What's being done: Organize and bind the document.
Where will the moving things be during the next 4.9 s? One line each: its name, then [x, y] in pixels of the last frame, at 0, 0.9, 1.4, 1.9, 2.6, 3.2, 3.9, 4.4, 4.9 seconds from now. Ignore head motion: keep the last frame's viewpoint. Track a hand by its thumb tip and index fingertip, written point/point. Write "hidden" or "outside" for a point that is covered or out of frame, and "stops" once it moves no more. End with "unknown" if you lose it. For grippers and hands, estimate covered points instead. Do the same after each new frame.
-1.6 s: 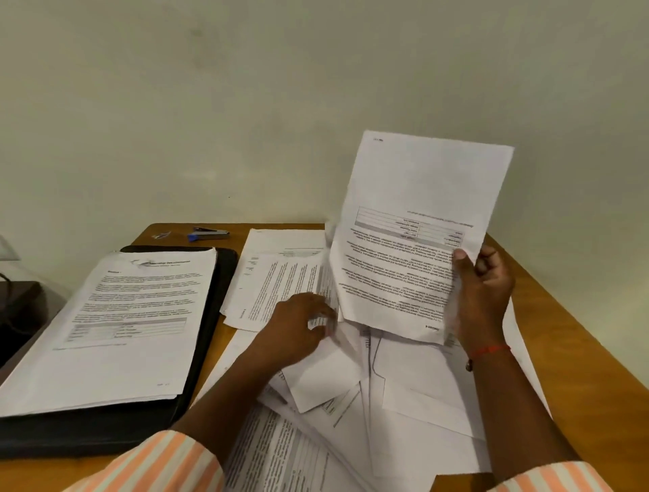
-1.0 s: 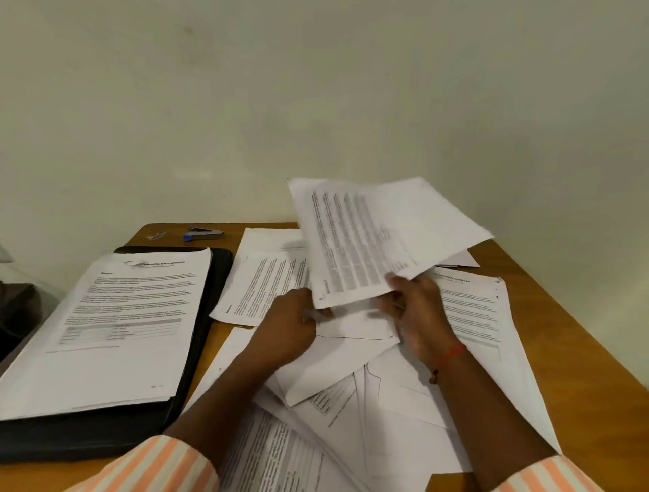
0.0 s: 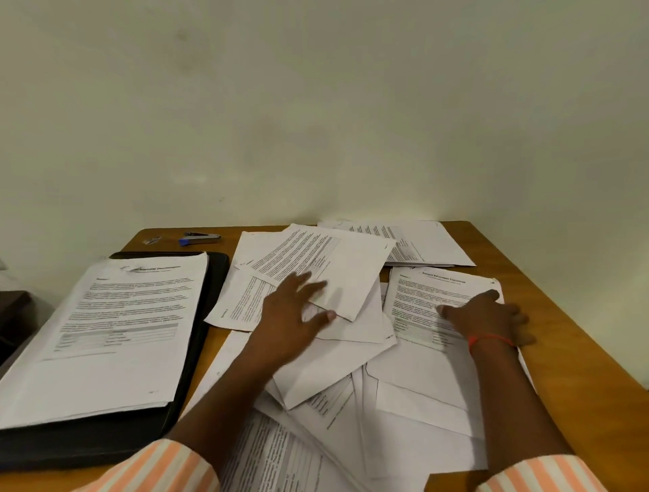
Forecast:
transcript title page and gathered sheets: [431, 330] [436, 285] [346, 329] [314, 318] [310, 331] [304, 349] [277, 374] [263, 277] [248, 265]
printed sheet with table: [324, 266] [301, 280] [341, 325] stops
printed sheet with table: [411, 242] [411, 242] [411, 242] [411, 242] [403, 242] [363, 287] [330, 315] [400, 255] [426, 240]
left hand: [333, 309]/[324, 280] [315, 296]/[314, 289] [289, 269]/[304, 275] [260, 288]/[255, 276] [259, 298]/[259, 287] [264, 289]/[261, 281] [282, 283]/[262, 270] [226, 262]/[215, 258] [209, 261]/[199, 257]
right hand: [436, 310]/[494, 298] [493, 258]/[487, 257] [392, 272]/[391, 279] [373, 296]/[362, 300] [372, 270]/[371, 257] [306, 266]/[309, 278] [355, 289]/[377, 273] [447, 264]/[447, 263] [470, 263]/[467, 259]

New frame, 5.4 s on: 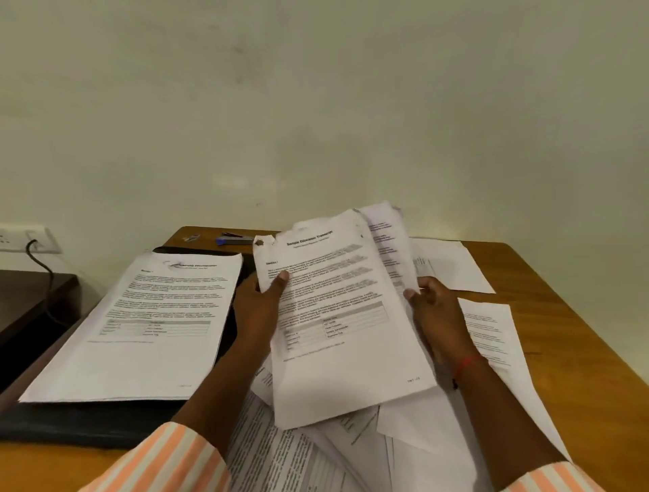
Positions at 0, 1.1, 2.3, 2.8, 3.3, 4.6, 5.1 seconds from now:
transcript title page and gathered sheets: [335, 314] [348, 325] [320, 301] [329, 321] [339, 346] [382, 258] [320, 244]
printed sheet with table: [446, 265] [446, 265] [414, 243] [375, 238] [315, 230] hidden hidden
left hand: [287, 272]/[282, 267] [284, 278]/[285, 270] [275, 287]/[279, 282] unknown
right hand: [407, 288]/[404, 282] [414, 282]/[410, 295] [444, 254]/[445, 252] unknown

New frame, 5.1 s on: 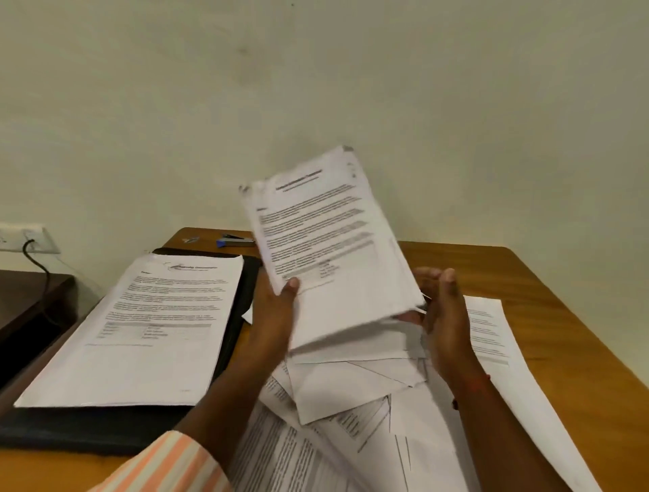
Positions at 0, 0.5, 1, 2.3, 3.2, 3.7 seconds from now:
transcript title page and gathered sheets: [322, 246] [295, 251] [267, 255] [356, 251] [253, 226] [245, 234]
printed sheet with table: [365, 343] [353, 299] [371, 282] hidden hidden hidden
printed sheet with table: [390, 370] [390, 370] [390, 370] [390, 370] [353, 306] [360, 305]
right hand: [444, 267]/[412, 276] [383, 322]/[409, 324] [410, 313]/[421, 322] [383, 297]/[396, 273] [375, 321]/[412, 318] [382, 321]/[415, 326]

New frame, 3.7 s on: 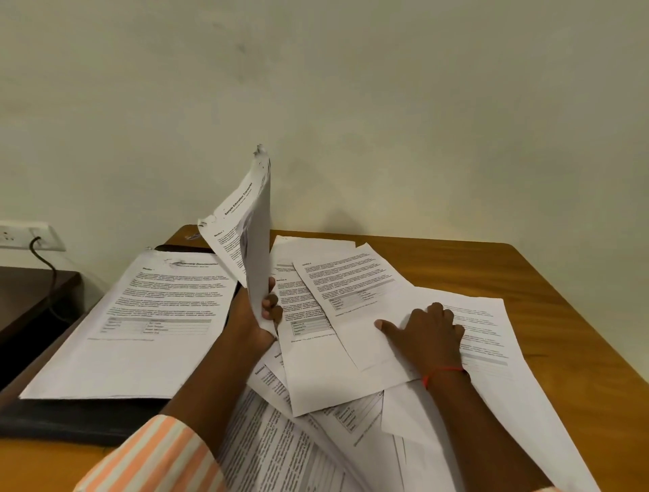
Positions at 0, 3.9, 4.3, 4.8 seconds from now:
transcript title page and gathered sheets: [243, 231] hidden [294, 228] [322, 246]
printed sheet with table: [357, 301] [476, 298] stops
printed sheet with table: [319, 357] [325, 322] [372, 268] [369, 259]
right hand: [380, 317]/[413, 323] [386, 316]/[396, 313] [423, 289]/[420, 286] [425, 287]/[423, 282]

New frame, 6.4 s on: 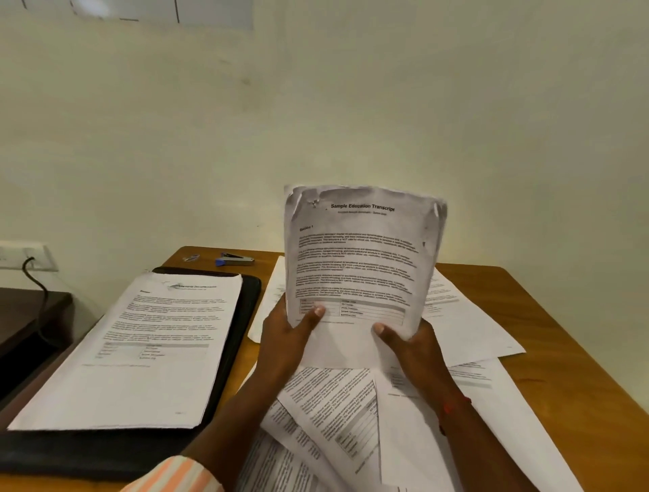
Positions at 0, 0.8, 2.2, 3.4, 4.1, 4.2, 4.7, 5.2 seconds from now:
transcript title page and gathered sheets: [358, 276] [282, 261] [260, 254] [338, 281] [341, 259] [341, 274] [355, 279] [356, 278]
printed sheet with table: [472, 325] [426, 321] [392, 272] [410, 250] hidden hidden hidden hidden
left hand: [323, 304]/[311, 290] [284, 298]/[289, 300] [279, 297]/[286, 306] [299, 299]/[297, 285] [287, 289]/[286, 274] [287, 288]/[289, 278] [297, 289]/[297, 282] [326, 306]/[305, 286]
right hand: [377, 325]/[384, 310] [405, 323]/[424, 324] [435, 305]/[439, 296] [412, 305]/[414, 298] [384, 315]/[389, 299] [386, 314]/[393, 299] [380, 323]/[388, 304] [370, 333]/[378, 313]

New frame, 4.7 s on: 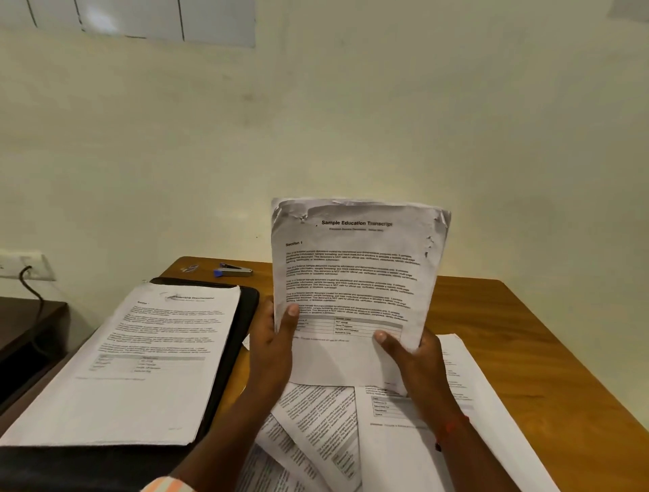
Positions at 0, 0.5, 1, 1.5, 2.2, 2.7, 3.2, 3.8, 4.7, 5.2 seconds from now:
transcript title page and gathered sheets: [353, 292] [354, 291] [357, 290] [349, 335] [358, 311] [363, 309] [363, 316] [359, 321] [367, 316] [367, 313]
left hand: [295, 302]/[295, 295] [324, 319]/[303, 299] [331, 329]/[315, 309] [313, 313]/[312, 297] [313, 286]/[306, 277] [319, 302]/[312, 294] [291, 214]/[307, 226] [291, 217]/[307, 225] [304, 326]/[308, 311] [300, 382]/[303, 355]
right hand: [378, 337]/[386, 318] [368, 347]/[376, 327] [371, 347]/[378, 324] [385, 331]/[387, 314] [395, 310]/[400, 288] [385, 324]/[400, 308] [389, 325]/[400, 307] [446, 234]/[445, 232] [412, 376]/[412, 342] [415, 414]/[407, 377]

